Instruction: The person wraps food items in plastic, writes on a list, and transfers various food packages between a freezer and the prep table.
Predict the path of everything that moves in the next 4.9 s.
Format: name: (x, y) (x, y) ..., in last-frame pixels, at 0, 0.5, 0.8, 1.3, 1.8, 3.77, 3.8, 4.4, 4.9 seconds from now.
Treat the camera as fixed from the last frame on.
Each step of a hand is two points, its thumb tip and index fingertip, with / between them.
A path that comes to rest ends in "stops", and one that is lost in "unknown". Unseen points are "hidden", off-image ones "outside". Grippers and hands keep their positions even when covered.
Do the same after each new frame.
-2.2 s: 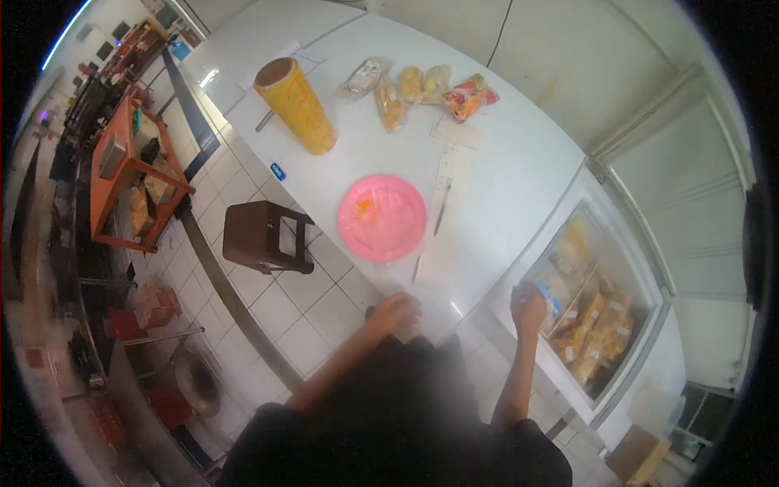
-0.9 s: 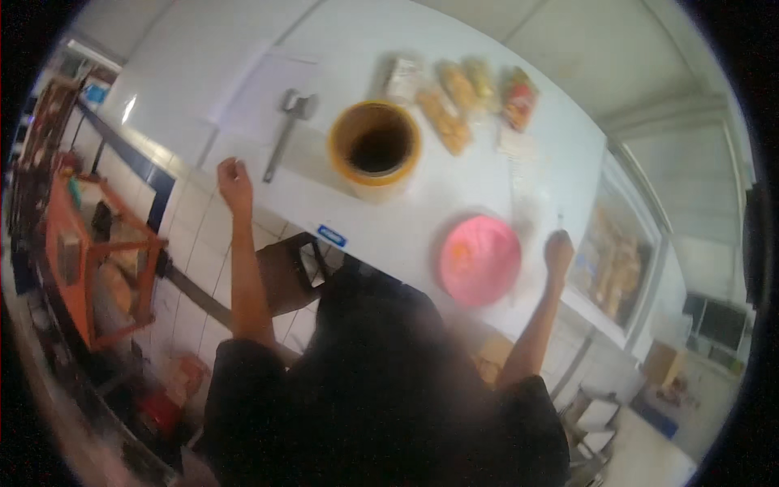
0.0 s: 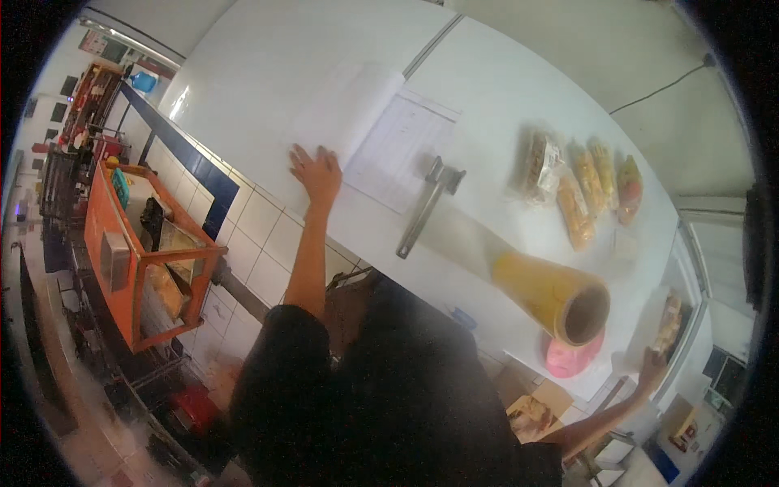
long handwritten paper strip: (626, 341) (696, 341) (680, 300) (403, 153) (302, 125) (337, 132) (334, 130) (318, 117) (292, 104)
clear pen with black grip: (679, 377) hidden (691, 446) (467, 154) (359, 152) (365, 228) (367, 226) (349, 184) (348, 158)
left hand: (335, 155)/(316, 147) (333, 150)/(315, 139) (344, 154)/(330, 141) (366, 212)/(386, 222) (280, 92)/(284, 83) (328, 99)/(324, 79) (326, 101)/(321, 79) (299, 128)/(314, 110) (273, 119)/(286, 100)
right hand: (650, 350)/(651, 354) (705, 390)/(713, 386) (693, 401)/(698, 400) (476, 182)/(483, 180) (329, 135)/(344, 138) (365, 184)/(361, 184) (370, 186)/(365, 186) (341, 164)/(351, 155) (330, 138)/(342, 141)

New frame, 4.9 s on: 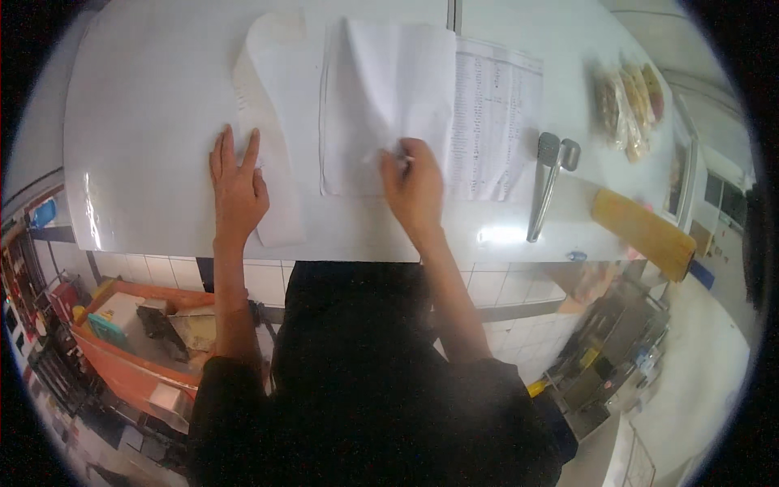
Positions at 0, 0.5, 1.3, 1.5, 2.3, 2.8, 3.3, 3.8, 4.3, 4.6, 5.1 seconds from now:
long handwritten paper strip: (268, 131) (265, 134) (265, 134) (265, 134) (265, 134) (265, 134) (265, 134) (265, 134) (285, 134) (335, 123) (345, 136)
clear pen with black grip: (396, 158) (526, 234) (556, 177) (540, 179) (540, 184) (560, 188) (558, 189) (495, 185) (422, 216) (363, 195) (415, 221)
stapled printed sheets: (438, 112) (442, 113) (441, 114) (436, 115) (436, 115) (440, 116) (456, 117) (494, 122) (491, 128) stops
left hand: (253, 170)/(255, 133) (370, 179)/(329, 150) (445, 197)/(421, 162) (371, 176)/(320, 164) (357, 171)/(319, 164) (404, 165)/(362, 144) (416, 174)/(393, 154) (398, 190)/(394, 166) (288, 179)/(262, 167) (336, 173)/(310, 149) (332, 148)/(331, 93)
right hand: (386, 157)/(404, 152) (540, 211)/(537, 210) (544, 171)/(548, 172) (524, 179)/(539, 175) (530, 184)/(537, 180) (546, 187)/(551, 184) (545, 189)/(550, 187) (492, 190)/(494, 175) (424, 221)/(428, 204) (375, 213)/(377, 186) (417, 224)/(422, 200)

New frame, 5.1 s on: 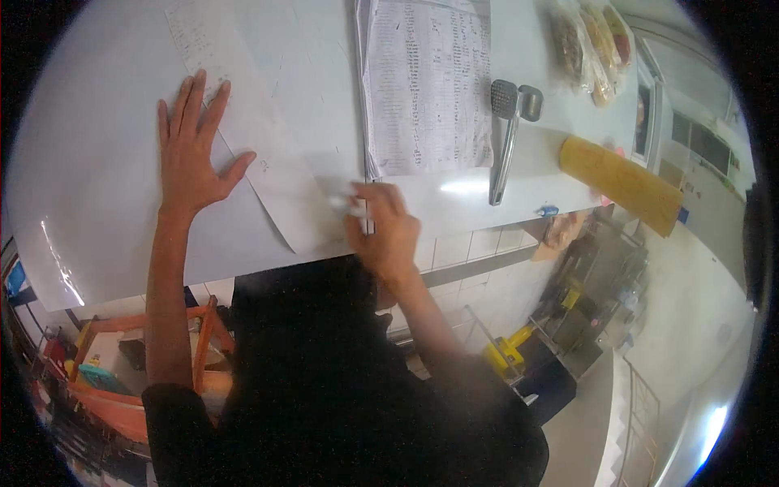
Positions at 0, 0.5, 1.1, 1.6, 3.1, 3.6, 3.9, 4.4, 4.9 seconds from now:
long handwritten paper strip: (250, 128) (248, 111) stops
clear pen with black grip: (353, 207) (418, 172) (369, 185) (388, 183) (454, 186) (322, 190) (345, 172) (302, 142) (298, 141)
left hand: (244, 142)/(227, 81) (245, 149)/(231, 80) (243, 148)/(230, 79) (245, 148)/(231, 79) (246, 146)/(233, 80) (252, 142)/(234, 77) (240, 139)/(216, 80) (221, 124)/(221, 81) (220, 124)/(218, 80)
right hand: (357, 210)/(357, 182) (417, 182)/(426, 139) (372, 184)/(385, 143) (389, 183)/(401, 143) (458, 148)/(412, 135) (284, 163)/(291, 159) (302, 148)/(309, 142) (251, 132)/(261, 125) (253, 132)/(260, 126)

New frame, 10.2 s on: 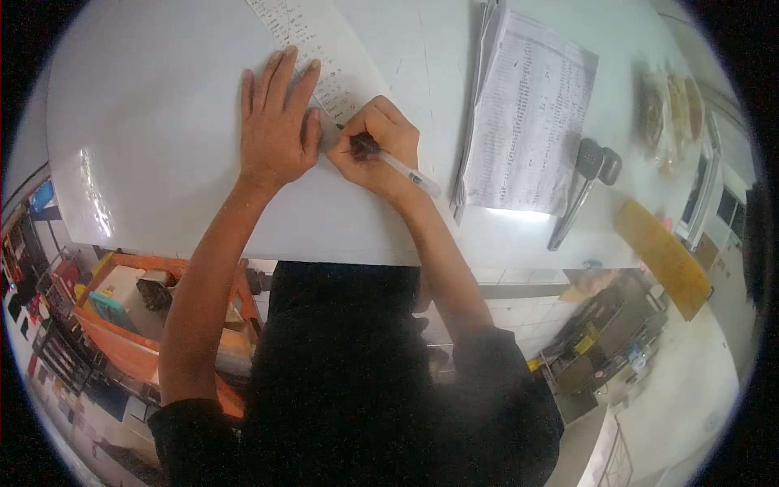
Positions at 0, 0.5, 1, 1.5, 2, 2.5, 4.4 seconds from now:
clear pen with black grip: (389, 159) (392, 157) (380, 159) (378, 160) (383, 160) (399, 157) (408, 157)
right hand: (344, 132)/(353, 133) (345, 131)/(356, 131) (340, 134)/(353, 131) (340, 134)/(353, 131) (345, 131)/(359, 130) (354, 128)/(367, 129) (366, 120)/(381, 123)

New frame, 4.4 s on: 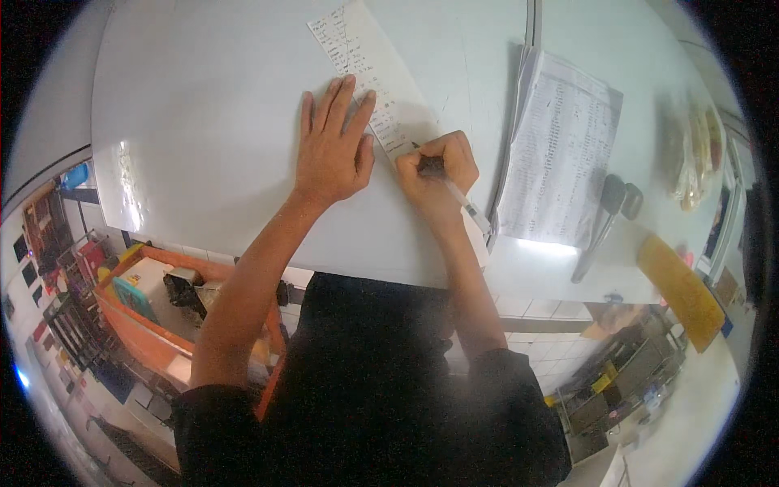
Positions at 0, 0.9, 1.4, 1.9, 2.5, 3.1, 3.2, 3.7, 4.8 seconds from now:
clear pen with black grip: (450, 186) (437, 196) (439, 195) (437, 193) (439, 193) (440, 194) (441, 194) (442, 194) (442, 201)
right hand: (415, 149)/(429, 154) (398, 166)/(409, 168) (398, 166)/(409, 168) (400, 166)/(410, 166) (400, 164)/(411, 167) (403, 164)/(412, 164) (404, 165)/(413, 164) (404, 163)/(416, 163) (400, 170)/(412, 171)

